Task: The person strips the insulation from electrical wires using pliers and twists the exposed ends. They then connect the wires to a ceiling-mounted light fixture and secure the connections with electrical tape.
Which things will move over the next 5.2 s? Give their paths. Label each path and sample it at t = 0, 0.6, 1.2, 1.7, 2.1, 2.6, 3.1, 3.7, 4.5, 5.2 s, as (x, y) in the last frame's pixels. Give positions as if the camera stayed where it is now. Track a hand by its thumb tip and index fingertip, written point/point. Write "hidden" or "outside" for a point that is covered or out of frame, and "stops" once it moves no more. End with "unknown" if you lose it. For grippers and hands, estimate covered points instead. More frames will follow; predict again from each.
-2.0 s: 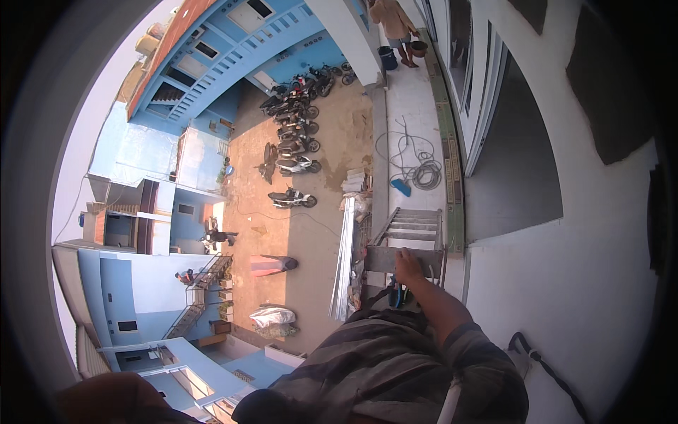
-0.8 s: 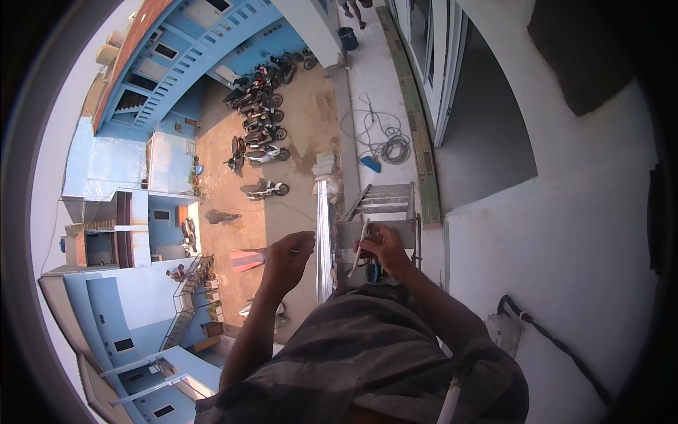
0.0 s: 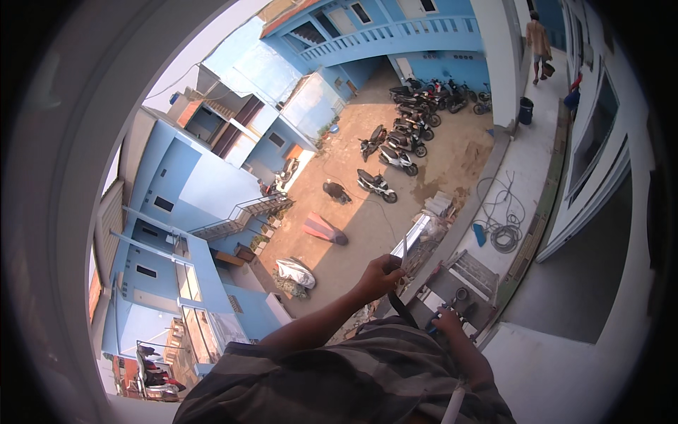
teal-handled cutting pliers: (446, 311) (442, 312) (458, 328) (497, 343) (511, 362) (537, 339) (510, 322) (509, 315) hidden (530, 319)
white cable sheath length: (404, 254) (422, 237) (445, 238) (475, 216) (479, 212) (519, 274) (504, 293) (496, 269) (447, 197) (547, 236)
left hand: (400, 269)/(400, 263) (418, 248)/(421, 239) (443, 246)/(446, 244) (467, 228)/(474, 223) (469, 220)/(481, 216) (514, 275)/(521, 278) (500, 319)/(509, 317) (499, 289)/(503, 277) (456, 213)/(463, 211) (532, 261)/(549, 256)
right hand: (431, 323)/(438, 308) (427, 314)/(435, 310) (448, 328)/(458, 319) (491, 344)/(492, 336) (497, 362)/(510, 358) (516, 344)/(539, 345) (492, 332)/(504, 329) (505, 310)/(502, 307) unknown

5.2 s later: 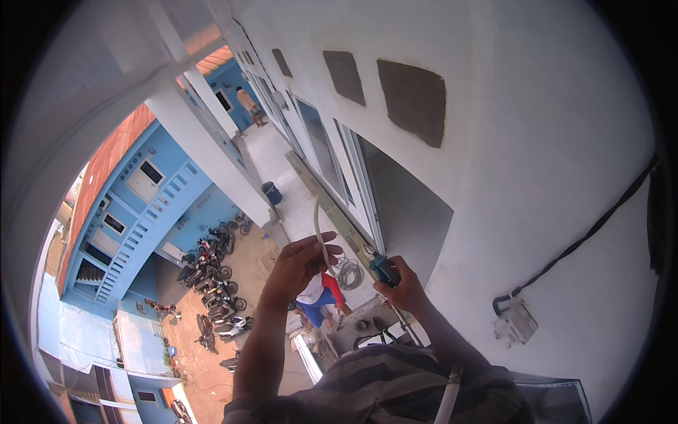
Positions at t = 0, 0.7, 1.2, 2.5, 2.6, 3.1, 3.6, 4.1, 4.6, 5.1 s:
teal-handled cutting pliers: (381, 268) (357, 275) (354, 277) (358, 281) (357, 281) (360, 283) (374, 238) (361, 248) (358, 254) (361, 257)
white cable sheath length: (320, 235) (327, 254) (332, 260) (343, 258) (345, 257) (325, 249) (349, 268) (345, 280) (342, 288) (342, 287)
left hand: (329, 254)/(335, 239) (328, 271)/(334, 260) (331, 274)/(340, 264) (340, 271)/(346, 271) (338, 272)/(346, 271) (321, 266)/(331, 262) (339, 280)/(348, 276) (336, 281)/(345, 273) (346, 287)/(350, 281) (346, 299)/(352, 286)
right hand: (376, 282)/(381, 263) (360, 291)/(352, 268) (358, 293)/(349, 269) (360, 293)/(361, 282) (361, 293)/(361, 282) (357, 296)/(359, 289) (354, 258)/(359, 247) (350, 270)/(351, 262) (345, 275)/(349, 267) (348, 276)/(350, 267)

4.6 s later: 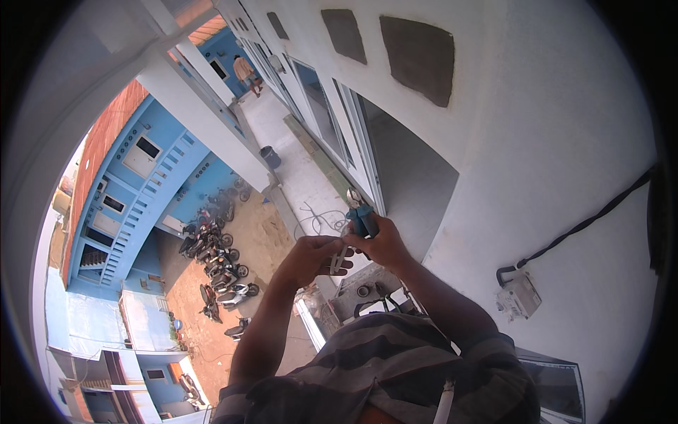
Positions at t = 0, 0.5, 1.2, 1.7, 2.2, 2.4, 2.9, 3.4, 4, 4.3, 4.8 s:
teal-handled cutting pliers: (360, 215) (363, 218) (367, 232) (360, 249) (360, 252) (364, 260) (366, 265) hidden hidden hidden hidden
left hand: (348, 252)/(352, 245) (348, 264)/(354, 250) (343, 252)/(347, 242) (339, 256)/(343, 242) (344, 258)/(347, 247) (351, 262)/(352, 253) (351, 273)/(359, 263) (330, 271)/(331, 270) (323, 269)/(326, 263) (322, 272)/(321, 265) (292, 263)/(285, 244)
right hand: (346, 238)/(351, 229) (350, 239)/(352, 230) (360, 247)/(360, 240) (364, 267)/(358, 234) (367, 269)/(359, 240) (365, 274)/(366, 259) (367, 282)/(368, 277) (381, 280)/(388, 270) (378, 277)/(379, 269) (336, 267)/(327, 258) (312, 260)/(299, 249)

